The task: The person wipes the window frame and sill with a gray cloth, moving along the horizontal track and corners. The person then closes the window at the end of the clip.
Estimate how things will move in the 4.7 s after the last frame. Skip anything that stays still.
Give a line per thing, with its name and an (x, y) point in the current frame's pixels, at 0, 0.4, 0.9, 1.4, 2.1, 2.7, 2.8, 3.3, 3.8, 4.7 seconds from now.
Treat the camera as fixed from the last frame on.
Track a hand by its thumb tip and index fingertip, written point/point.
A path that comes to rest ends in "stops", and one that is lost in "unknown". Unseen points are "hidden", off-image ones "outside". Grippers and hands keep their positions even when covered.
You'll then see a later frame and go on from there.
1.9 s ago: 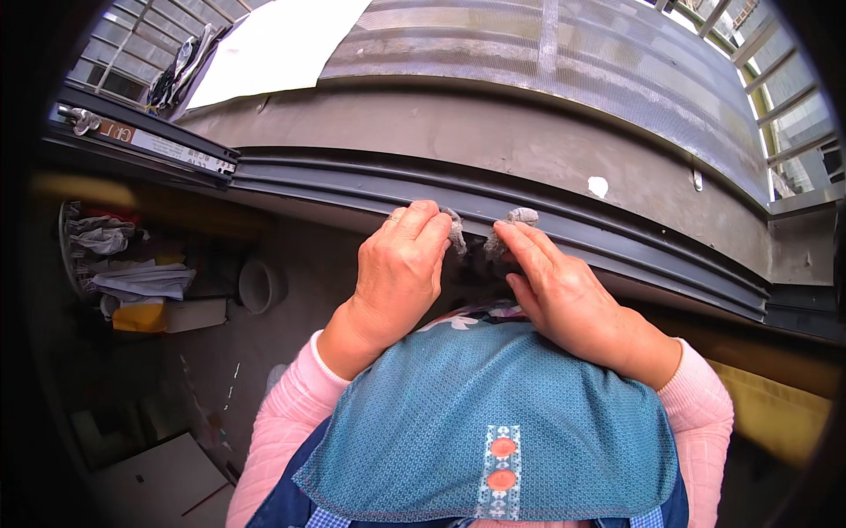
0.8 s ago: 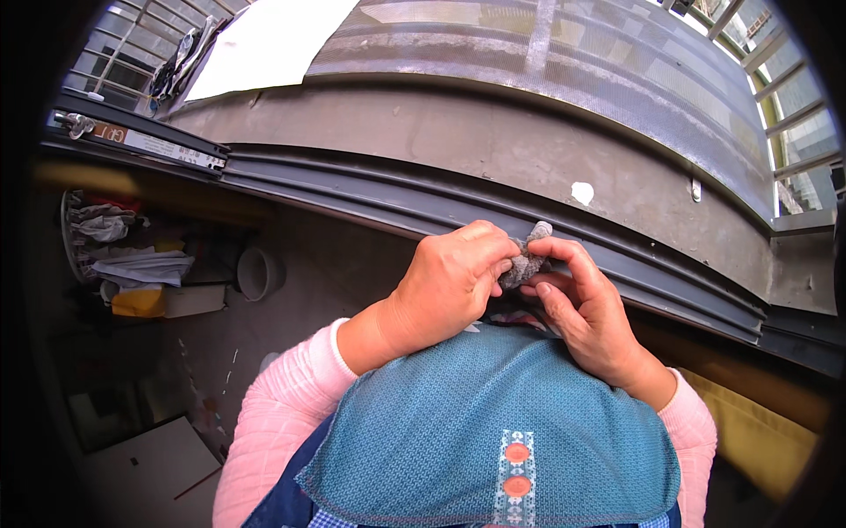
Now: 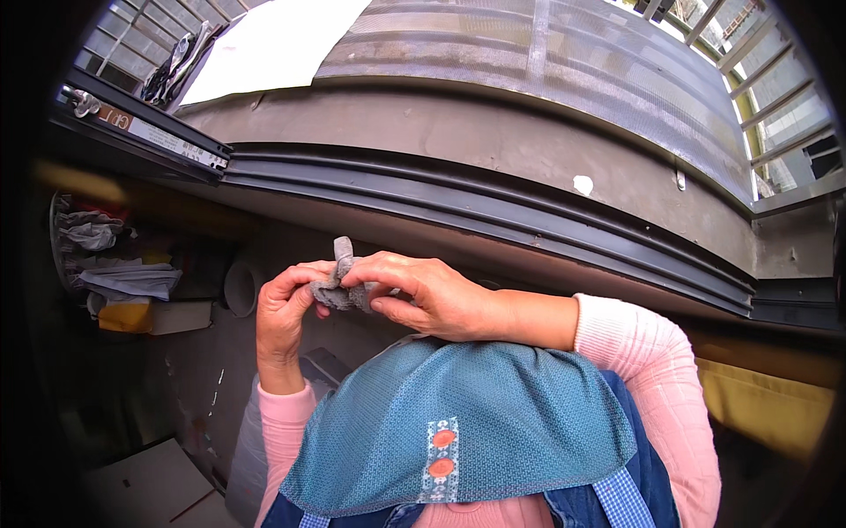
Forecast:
gray cloth: (340, 288) (256, 278) (159, 275) (223, 252) (494, 189) (527, 184) (521, 196) (515, 191) (514, 190) (506, 184)
left hand: (318, 283)/(323, 277) (210, 296)/(209, 286) unknown
right hand: (380, 302)/(354, 276) (357, 278)/(353, 268) (376, 316)/(363, 259) (429, 298)/(424, 265) (636, 267)/(653, 240) (674, 247)/(686, 231) (639, 254)/(648, 219) (607, 285)/(613, 252) (586, 278)/(586, 229) (640, 261)/(648, 217)

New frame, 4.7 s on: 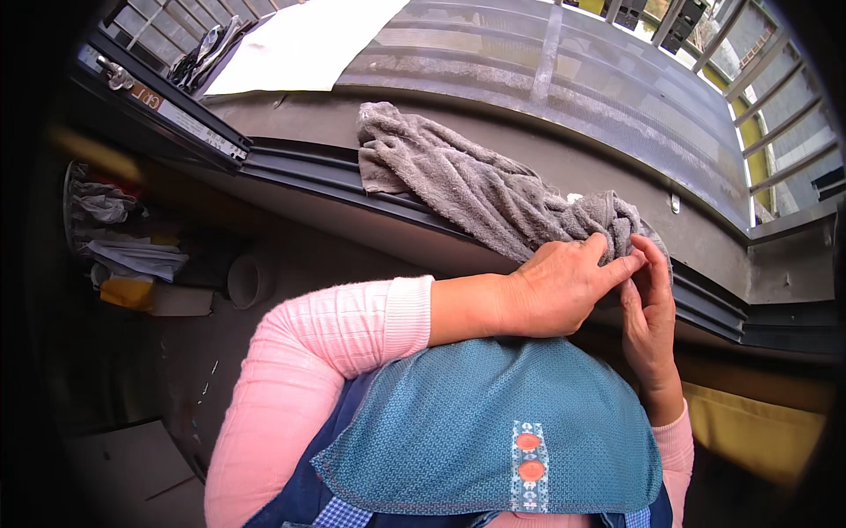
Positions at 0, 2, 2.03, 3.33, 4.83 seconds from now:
gray cloth: (502, 198) (274, 211) (266, 213) (283, 255) (502, 235)
left hand: (588, 297)/(638, 254) (191, 269)/(190, 250) (189, 265)/(187, 245) (146, 282)/(151, 289) (442, 241)/(457, 198)
right hand: (627, 277)/(636, 235) (542, 284)/(531, 268) (532, 280)/(519, 263) (257, 142)/(258, 126) (568, 260)/(556, 237)

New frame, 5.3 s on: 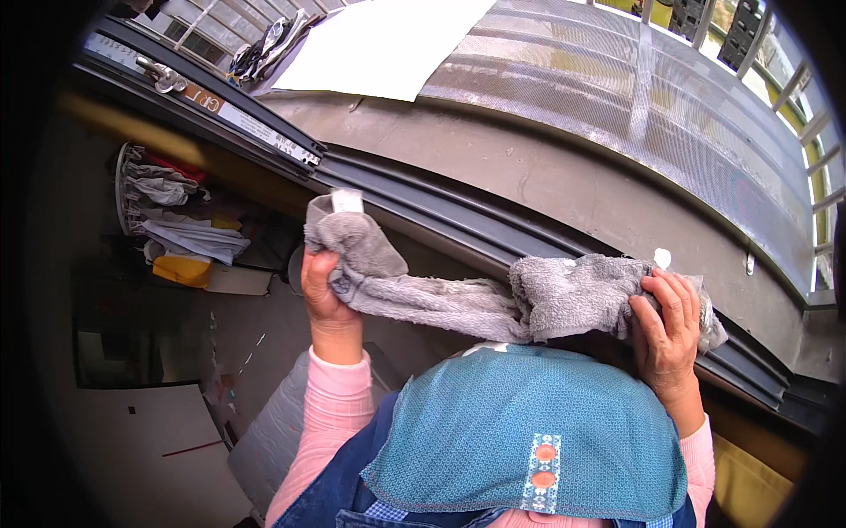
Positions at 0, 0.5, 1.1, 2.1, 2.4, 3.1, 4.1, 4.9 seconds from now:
gray cloth: (516, 304) (472, 231) (489, 235) (490, 239) (489, 238) (485, 240) (490, 236) (505, 237)
left hand: (329, 259)/(346, 214) (215, 184)/(209, 170) (328, 169)/(337, 162) (332, 171)/(330, 161) (333, 172)/(330, 159) (322, 180)/(314, 163) (348, 187)/(357, 174) (383, 199)/(388, 181)
right hand: (639, 315)/(637, 298) (701, 248)/(695, 225) (606, 305)/(604, 283) (614, 303)/(609, 276) (612, 309)/(607, 275) (613, 311)/(606, 278) (615, 308)/(610, 277) (617, 305)/(612, 276)

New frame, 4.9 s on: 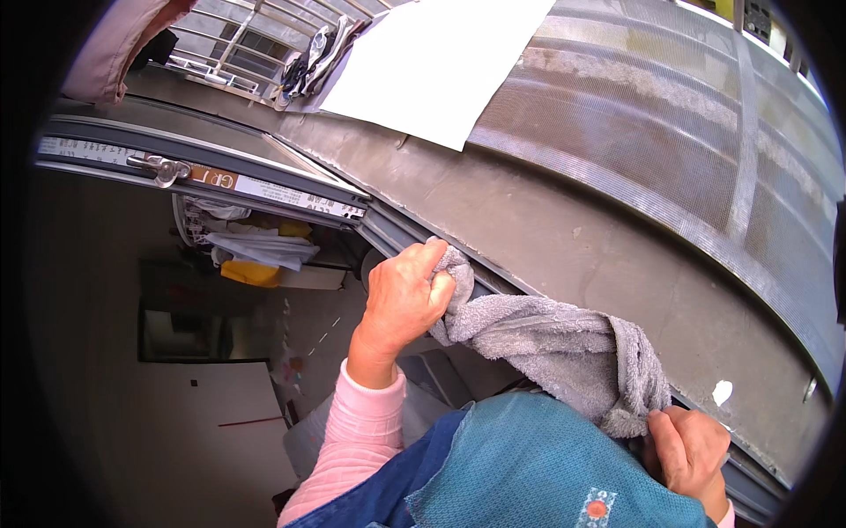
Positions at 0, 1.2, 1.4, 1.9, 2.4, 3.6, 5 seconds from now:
gray cloth: (555, 343) (601, 368) (582, 379) (545, 418) (607, 450) (676, 442) (712, 513)
left hand: (430, 268)/(436, 243) (544, 330)/(536, 325) (522, 337)/(545, 316) (347, 298)/(341, 280) (374, 224)/(362, 215) (612, 378)/(621, 365) (617, 417)/(628, 380)
right hand: (656, 434)/(657, 415) (659, 417)/(659, 406) (680, 407)/(676, 402) unknown

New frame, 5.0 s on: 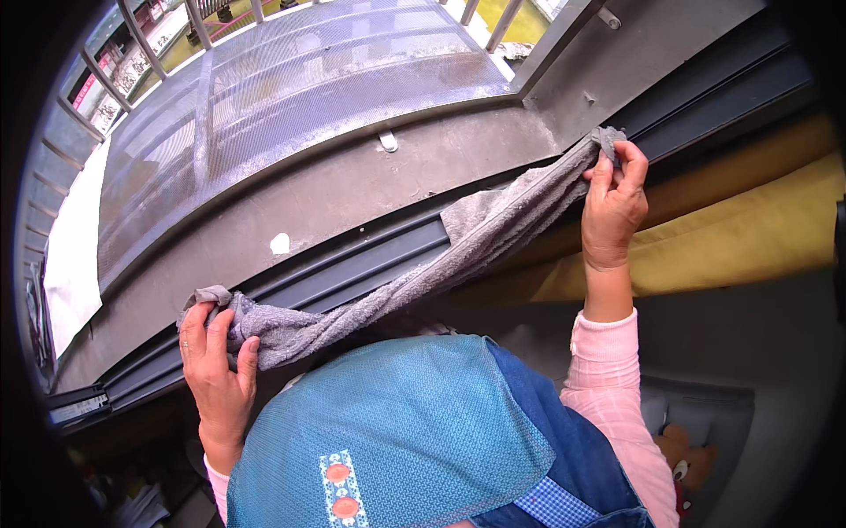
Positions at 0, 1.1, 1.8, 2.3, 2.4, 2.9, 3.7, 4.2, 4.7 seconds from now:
gray cloth: (416, 280) (407, 292) (413, 290) (404, 295) (404, 294) (406, 297) (407, 296) (395, 300) (396, 298)
left hand: (254, 340)/(225, 315) (224, 323)/(210, 309) (221, 324)/(209, 312) (222, 322)/(211, 309) (222, 321)/(210, 309) (220, 321)/(210, 308) (216, 324)/(207, 312) stops
right hand: (597, 161)/(607, 146) (537, 207)/(534, 185) (557, 182)/(567, 164) (551, 177)/(566, 170) (553, 182)/(580, 162) (570, 182)/(571, 172) (570, 186)/(563, 158) (542, 194)/(530, 167) (529, 200)/(534, 166)

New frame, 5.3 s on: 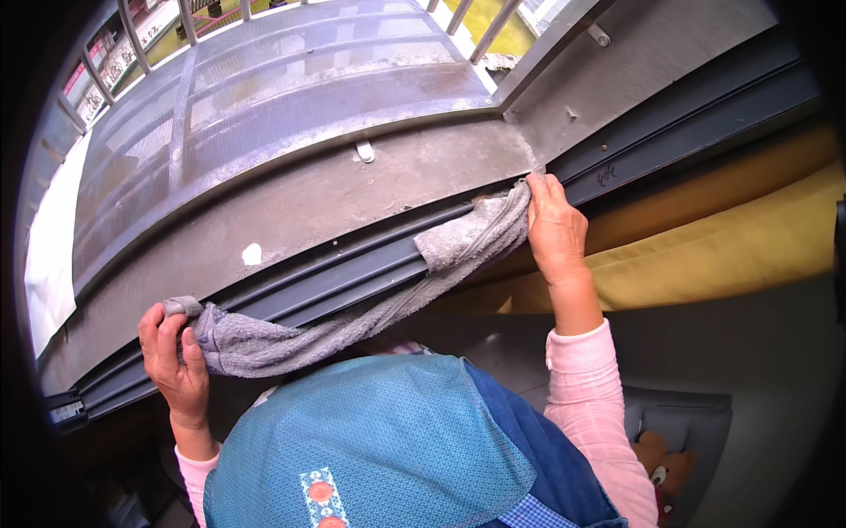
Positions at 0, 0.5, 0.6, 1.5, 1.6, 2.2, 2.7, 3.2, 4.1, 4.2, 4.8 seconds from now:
gray cloth: (377, 314) (360, 324) (356, 325) (291, 346) (276, 348) (204, 392) (185, 403) (219, 350) (161, 500) (164, 503) (157, 461)
left hand: (184, 331)/(178, 319) (190, 330)/(181, 319) (191, 331)/(181, 319) (204, 337)/(185, 314) (204, 346)/(178, 320) (132, 385)/(122, 376) (111, 379)/(105, 364) (194, 346)/(175, 322) (151, 502)/(147, 496) (149, 508)/(146, 503) unknown
right hand: (534, 197)/(534, 179) (522, 195)/(531, 179) (515, 197)/(524, 181) (422, 233)/(416, 213) (409, 239)/(400, 218) (308, 275)/(294, 262) (243, 306)/(225, 292) (237, 319)/(222, 289) (191, 488)/(171, 488) (188, 493)/(172, 494) (129, 406)/(119, 381)

